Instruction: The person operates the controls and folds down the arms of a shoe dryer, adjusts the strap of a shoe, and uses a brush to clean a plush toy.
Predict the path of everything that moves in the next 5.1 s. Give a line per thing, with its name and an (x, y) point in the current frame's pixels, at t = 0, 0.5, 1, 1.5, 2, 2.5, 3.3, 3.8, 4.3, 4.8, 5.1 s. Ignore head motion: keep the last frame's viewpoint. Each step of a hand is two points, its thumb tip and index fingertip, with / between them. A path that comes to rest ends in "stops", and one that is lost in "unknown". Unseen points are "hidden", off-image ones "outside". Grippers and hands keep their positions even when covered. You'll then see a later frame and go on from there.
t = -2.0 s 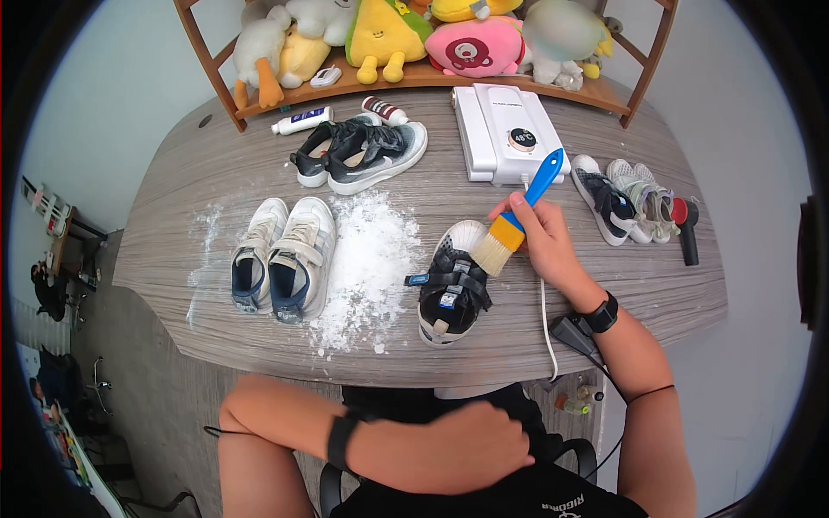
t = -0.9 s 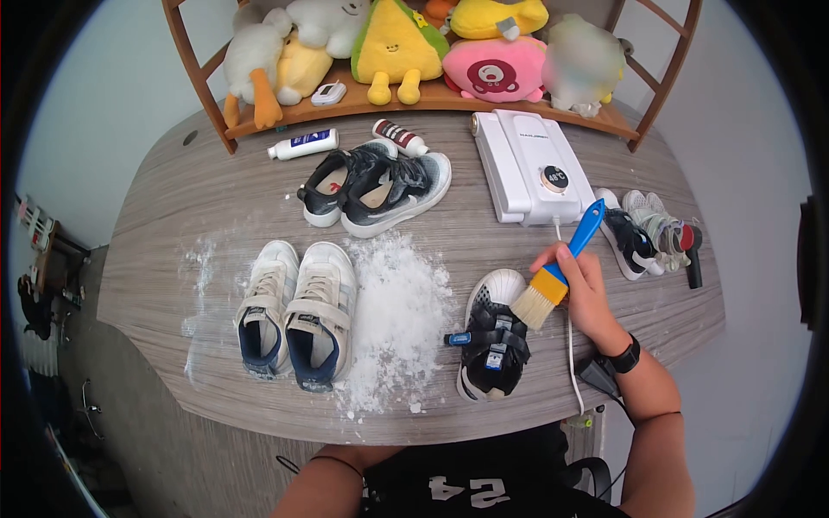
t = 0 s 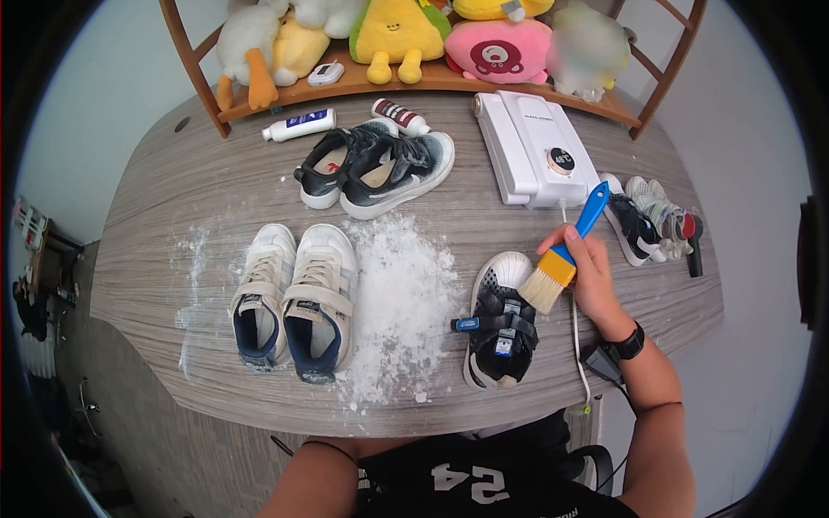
blue and yellow paintbrush: (562, 259) (561, 259) (561, 258) (561, 257) (561, 256) (564, 255) (626, 292) (609, 286) stops
white shoe dryer: (540, 149) (540, 149) (540, 149) (540, 149) (540, 149) (540, 149) (540, 149) (540, 149) (533, 150) (542, 181) (549, 193)
left hand: (472, 402)/(471, 406) (476, 403)/(476, 409) (478, 403)/(481, 411) (480, 404)/(485, 413) (482, 402)/(489, 413) (484, 400)/(494, 412) (495, 399)/(508, 413) (497, 399)/(513, 413) (493, 394)/(511, 408) (486, 390)/(506, 402) (482, 388)/(504, 399)
right hand: (568, 226)/(539, 251) (568, 227)/(540, 253) (569, 226)/(540, 253) (569, 226)/(538, 252) (570, 226)/(539, 253) (573, 224)/(542, 250) (615, 274)/(616, 292) (606, 243)/(623, 245) (548, 160)/(548, 144) (564, 199)/(562, 180) (574, 216)/(571, 195)

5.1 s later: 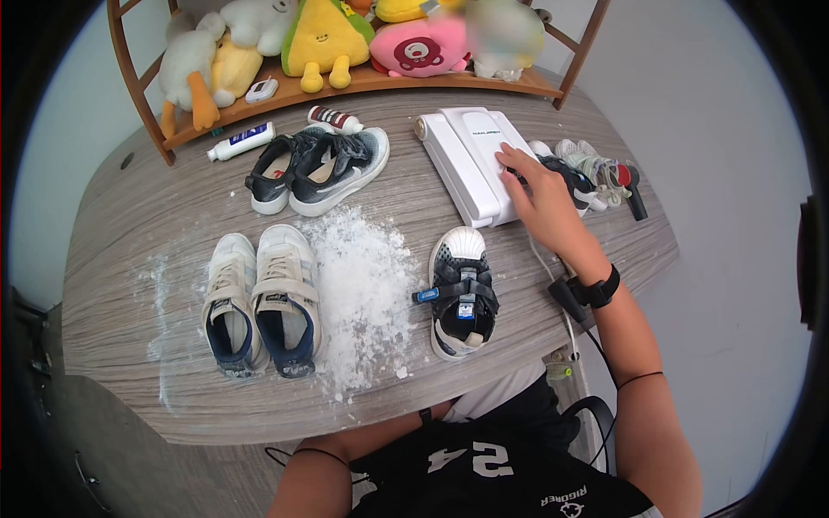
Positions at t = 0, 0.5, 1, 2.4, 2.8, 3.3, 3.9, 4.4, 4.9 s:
black and red handheld blower: (632, 188) (632, 188) (632, 188) (630, 185) (635, 193) (637, 186) (609, 186) (604, 171) (587, 159)
left hand: (459, 366)/(483, 371) (455, 364)/(480, 368) (484, 416)/(470, 419) (488, 424)/(478, 423) (488, 419)/(478, 419) (491, 425)/(471, 429) (503, 413)/(495, 414) (606, 490)/(644, 468) unknown
right hand: (508, 177)/(502, 160) (515, 178)/(509, 160) (514, 179)/(510, 160) (627, 204)/(637, 193) (632, 205)/(639, 201) (642, 205)/(632, 211) (613, 206)/(599, 212) (605, 190)/(596, 201) (597, 174)/(593, 196)

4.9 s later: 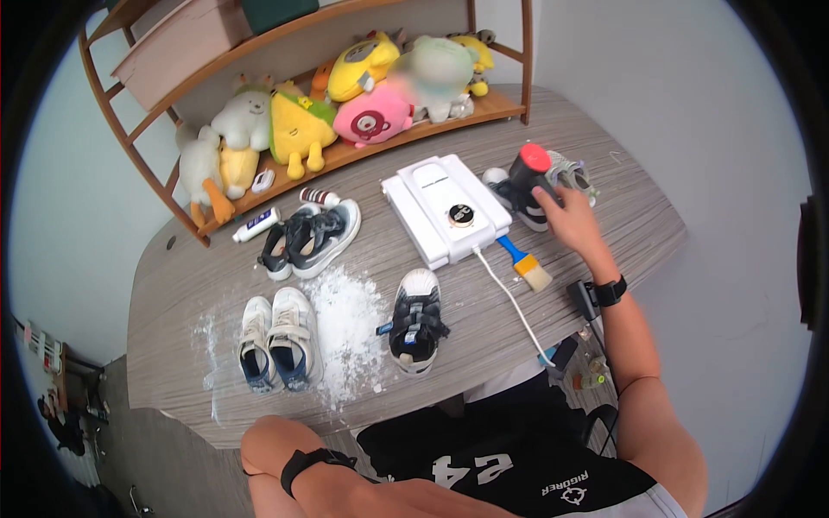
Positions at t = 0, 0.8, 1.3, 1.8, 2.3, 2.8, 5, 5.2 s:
black and red handheld blower: (534, 175) (528, 182) (526, 187) (525, 187) (609, 158) (627, 188) (621, 196) (621, 196)
left hand: outside outside outside outside outside/(456, 510) outside outside/(710, 445) (706, 510)/(715, 444)
right hand: (538, 189)/(547, 209) (530, 200)/(550, 215) (529, 203)/(547, 220) (529, 203)/(549, 220) (609, 175)/(618, 184) (629, 210)/(637, 197) (554, 291)/(569, 310) (555, 291)/(571, 310)

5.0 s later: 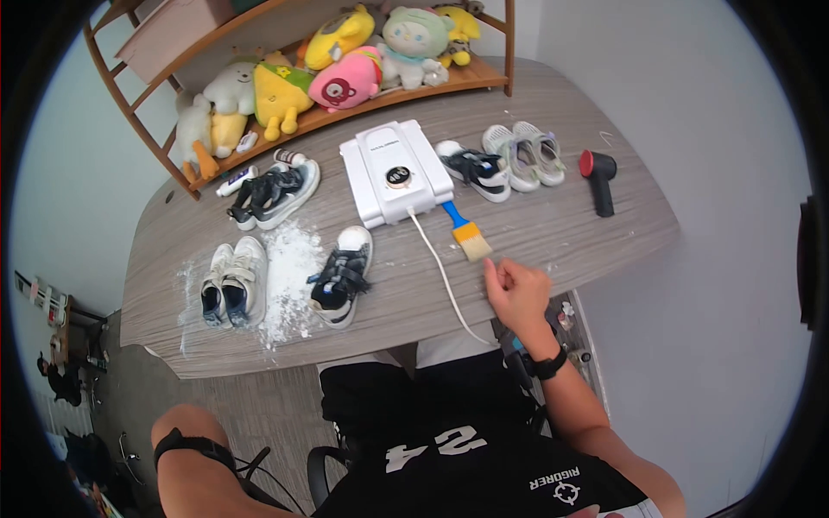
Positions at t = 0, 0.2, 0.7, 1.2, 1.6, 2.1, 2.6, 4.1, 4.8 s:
pair of black and grey sneakers: (275, 194) (275, 194) (275, 194) (269, 196) (252, 202) (231, 212) stops
white bottle with blue label: (237, 181) (237, 181) (237, 181) (237, 181) (237, 181) (237, 181) (237, 176) (278, 180) (309, 202)
left hand: outside/(552, 513) outside/(579, 511) (347, 328)/(354, 255) (285, 207)/(251, 192) (264, 213)/(238, 198) (224, 194)/(216, 206) (243, 167)/(239, 188) (267, 174)/(285, 177) (295, 221)/(320, 203)

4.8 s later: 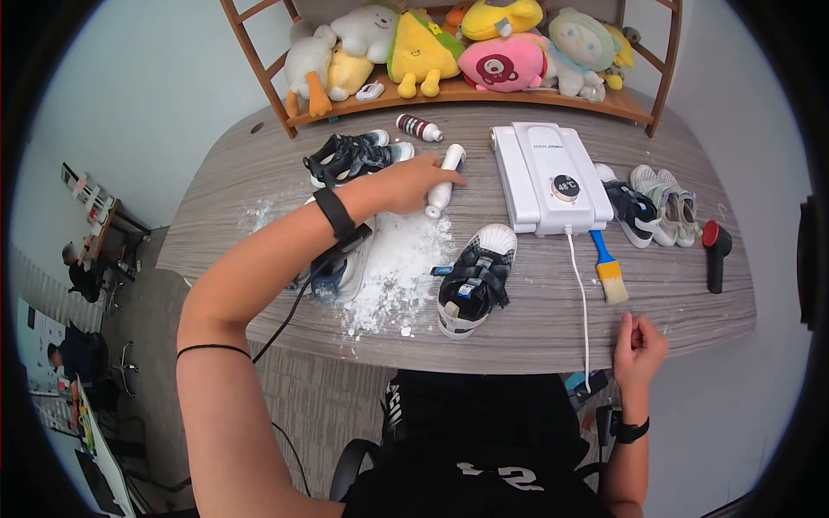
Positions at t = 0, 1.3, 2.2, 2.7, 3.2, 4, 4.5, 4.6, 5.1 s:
white bottle with blue label: (446, 179) (468, 146) stops
small bottle with dark red label: (418, 127) (418, 127) (422, 126) (442, 127) stops
white digital timer with blue buttons: (370, 91) (370, 91) (370, 91) (370, 91) (374, 90) (368, 62) (388, 74) (384, 78) (397, 113)
left hand: (422, 194)/(458, 184) (473, 170)/(454, 162) (409, 137)/(426, 121) (444, 148)/(447, 122) (368, 103)/(378, 96) (368, 70)/(360, 66) (378, 81)/(375, 68) (378, 86)/(372, 73) (401, 122)/(402, 114)

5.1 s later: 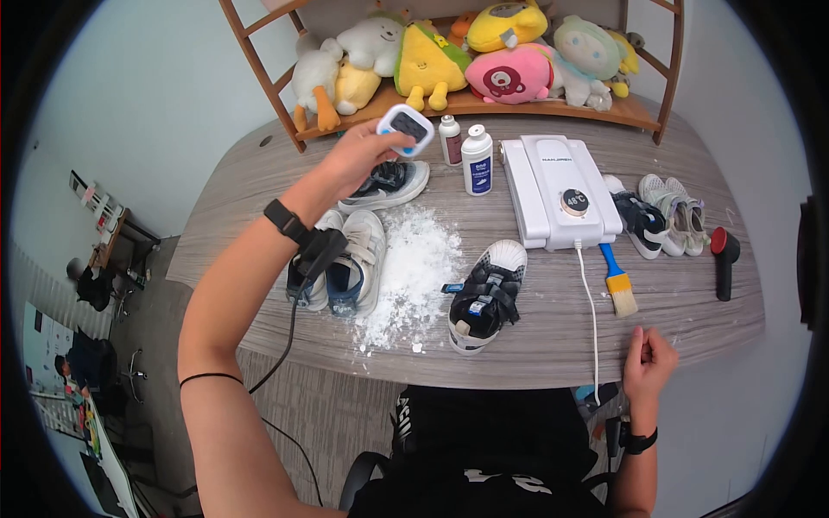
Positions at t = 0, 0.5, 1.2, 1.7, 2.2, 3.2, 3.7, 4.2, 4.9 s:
yellow and green triangular plush toy: (430, 63) (430, 63) (430, 63) (430, 63) (430, 63) (430, 63) (429, 66) (390, 39) (420, 310)
left hand: (410, 138)/(411, 130) (406, 131)/(398, 120) (400, 138)/(413, 127) (413, 146)/(418, 125) (403, 132)/(419, 126) (446, 102)/(444, 98) (448, 53)/(403, 53) (385, 18)/(378, 15) (332, 262)/(369, 257)

